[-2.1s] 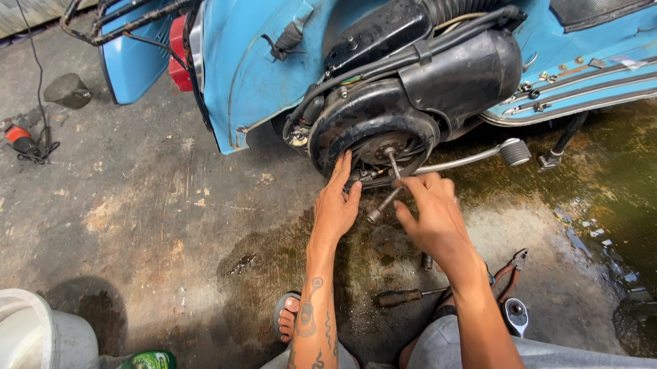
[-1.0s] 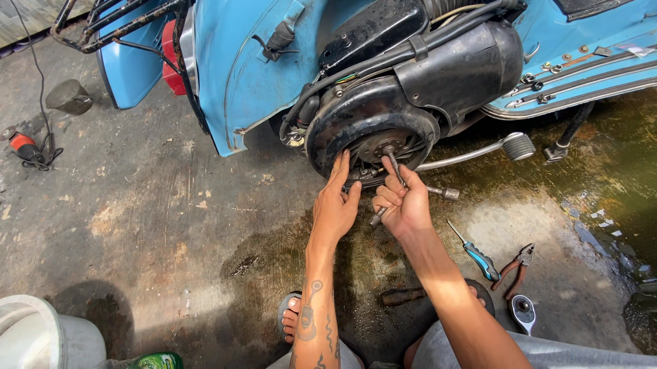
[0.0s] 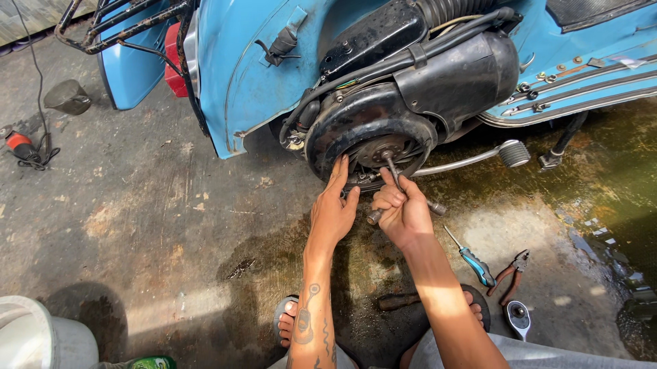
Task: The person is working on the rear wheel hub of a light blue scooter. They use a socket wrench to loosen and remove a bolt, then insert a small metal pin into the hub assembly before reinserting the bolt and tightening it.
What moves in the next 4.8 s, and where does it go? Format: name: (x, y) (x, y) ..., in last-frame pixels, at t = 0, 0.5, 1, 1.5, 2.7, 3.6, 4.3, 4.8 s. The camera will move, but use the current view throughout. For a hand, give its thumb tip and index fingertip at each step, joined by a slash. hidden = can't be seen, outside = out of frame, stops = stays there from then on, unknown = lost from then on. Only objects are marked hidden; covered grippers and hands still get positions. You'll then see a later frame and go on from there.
Y-shaped socket wrench: (402, 190) (422, 211) (444, 220) (433, 222) (401, 191) stops
left hand: (353, 189)/(346, 154) (357, 183)/(360, 174) (344, 153)/(354, 156) (343, 158)/(351, 159) (343, 156)/(360, 159) (343, 156)/(365, 162) (344, 157)/(367, 161) (344, 159)/(367, 170)
right hand: (400, 178)/(383, 170) (422, 196)/(407, 195) (443, 210)/(428, 213) (429, 214)/(414, 213) (396, 188)/(398, 192) (386, 173)/(395, 180) (391, 168)/(374, 171) (392, 167)/(376, 171)

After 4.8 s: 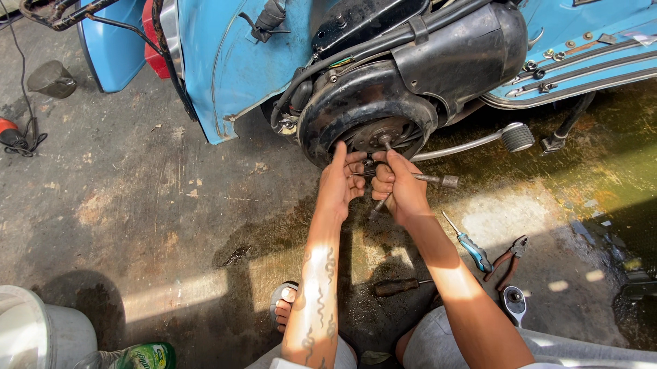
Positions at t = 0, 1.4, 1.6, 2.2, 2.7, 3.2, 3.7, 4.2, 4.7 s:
Y-shaped socket wrench: (398, 175) (401, 184) (403, 175) (402, 181) (400, 183) (404, 178) (416, 199) (426, 199) (421, 224)
left hand: (340, 143)/(365, 155) (400, 205)/(396, 192) (381, 210)/(387, 199) (415, 198)/(407, 191) (412, 217)/(394, 207) (412, 198)/(404, 199) (415, 220)/(413, 223) (374, 181)/(380, 172) (402, 226)/(409, 232)
right hand: (390, 152)/(374, 156) (413, 193)/(407, 208) (441, 179)/(436, 183) (417, 195)/(411, 200) (413, 191)/(406, 186) (422, 185)/(412, 201) (438, 190)/(447, 214) (457, 181)/(444, 178) (424, 226)/(427, 236)

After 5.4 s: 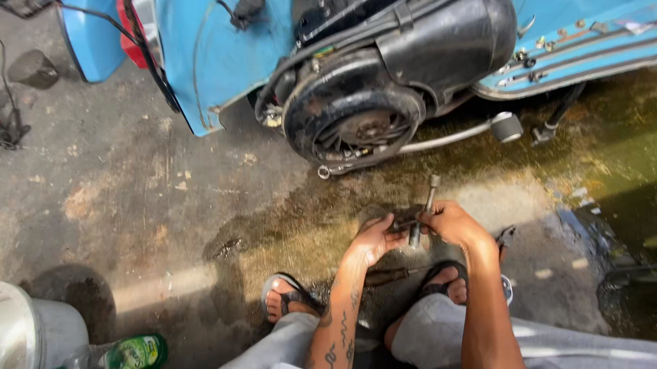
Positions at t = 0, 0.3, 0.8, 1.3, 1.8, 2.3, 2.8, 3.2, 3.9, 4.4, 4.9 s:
Y-shaped socket wrench: (424, 215) (447, 220) (459, 238) (480, 236) (471, 234) (444, 249) (439, 249) (439, 228) stops
small metal hex nut: hidden hidden hidden hidden (424, 235) (410, 209) (400, 204) (405, 195) (426, 210) (420, 205) (417, 204)
dark cylindrical socket: (415, 235) (415, 235) (415, 235) (414, 223) (421, 221) (413, 227) stops
left hand: (392, 215)/(400, 220) (387, 215)/(386, 217) (395, 228)/(396, 230) (429, 258)/(428, 251) (430, 241)/(425, 232) (415, 217)/(410, 204) (404, 209)/(400, 198) (410, 201)/(406, 187) (426, 216)/(423, 195) (422, 213)/(415, 190) (420, 210)/(412, 190)
right hand: (420, 215)/(420, 228) (441, 227)/(449, 234) (465, 247)/(469, 249) (471, 243)/(476, 243) (464, 247)/(467, 254) (441, 246)/(449, 251) (445, 241)/(454, 244) (409, 199)/(402, 192) (435, 212)/(432, 211) (425, 208)/(424, 191) (428, 206)/(422, 199)

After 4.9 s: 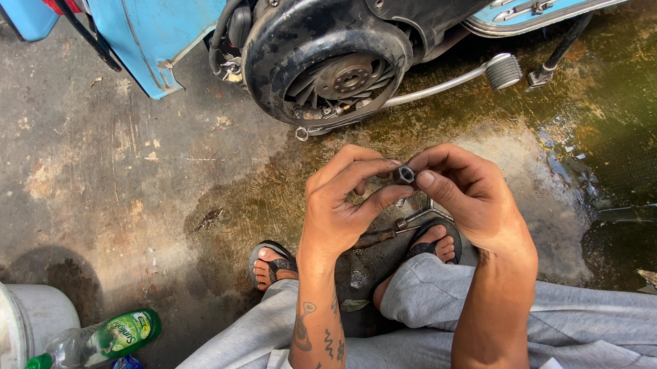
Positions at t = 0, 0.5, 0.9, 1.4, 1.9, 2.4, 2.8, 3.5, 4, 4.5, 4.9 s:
small metal hex nut: (406, 175) (403, 176) (403, 175) (403, 174) (395, 172) (389, 177) (389, 181) (384, 168) (381, 161) (373, 156) (374, 153)
left hand: (410, 184)/(399, 161) (408, 184)/(403, 159) (406, 181)/(405, 158) (401, 177)/(407, 157) (389, 172)/(397, 158) (381, 183)/(393, 164) (386, 188)/(395, 164) (382, 180)/(384, 156) (378, 168)/(378, 153) (371, 161)/(375, 144) (364, 156)/(368, 151)
right hand: (419, 176)/(411, 167) (416, 177)/(410, 169) (415, 177)/(410, 169) (415, 178)/(412, 170) (406, 179)/(404, 172) (403, 184)/(410, 185) (404, 191)/(414, 189) (398, 170)/(394, 161) (383, 164)/(378, 156) (378, 154)/(371, 156) (372, 161)/(376, 149)

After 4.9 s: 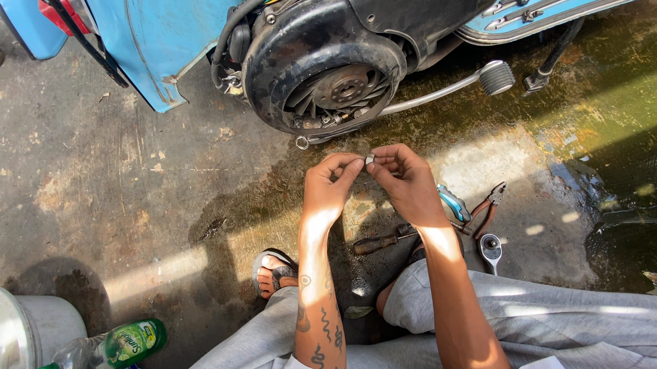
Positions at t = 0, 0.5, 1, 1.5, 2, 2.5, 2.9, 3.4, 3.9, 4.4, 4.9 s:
small metal hex nut: (370, 159) (361, 162) (346, 137) (344, 92) (341, 95) (342, 93) (343, 94) hidden hidden hidden hidden
left hand: (360, 162)/(364, 157) (355, 159)/(358, 162) (338, 143)/(342, 141) (322, 144)/(328, 142) (320, 147)/(327, 144) (325, 148)/(330, 145) (323, 148)/(328, 146) (333, 108)/(331, 124) (342, 94)/(330, 115) (337, 101)/(331, 118) (331, 105)/(329, 120)
right hand: (369, 166)/(371, 155) (363, 172)/(363, 158) (349, 144)/(347, 133) (343, 99)/(349, 92) (342, 97)/(343, 94) (343, 96)/(346, 92) (341, 96)/(345, 96) (352, 94)/(359, 100) (349, 90)/(362, 100) (349, 88)/(360, 98) (347, 87)/(358, 96)

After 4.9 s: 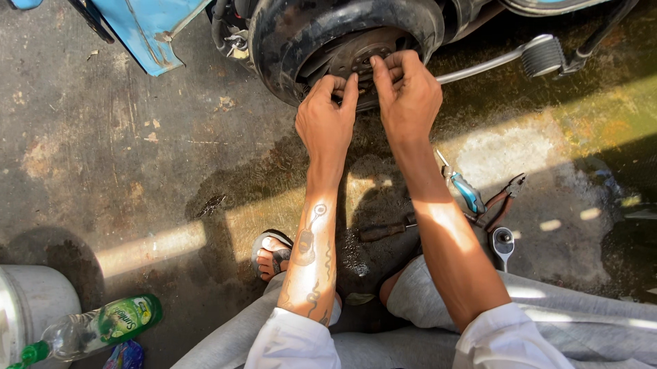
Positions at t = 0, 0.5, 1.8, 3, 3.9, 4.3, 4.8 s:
Y-shaped socket wrench: (443, 204) (443, 204) (443, 204) (443, 204) (442, 205) (448, 199) (426, 202)
left hand: (353, 79)/(348, 96) (357, 102)/(362, 80) (343, 102)/(346, 92) (359, 90)/(361, 88) (391, 163)/(391, 165) (395, 174)/(391, 175) (403, 206)/(402, 205)
right hand: (374, 58)/(385, 69) (381, 84)/(376, 74) (367, 67)/(370, 64) (392, 85)/(380, 97) (452, 203)/(466, 195) (457, 199)/(456, 200) (413, 196)/(439, 205)

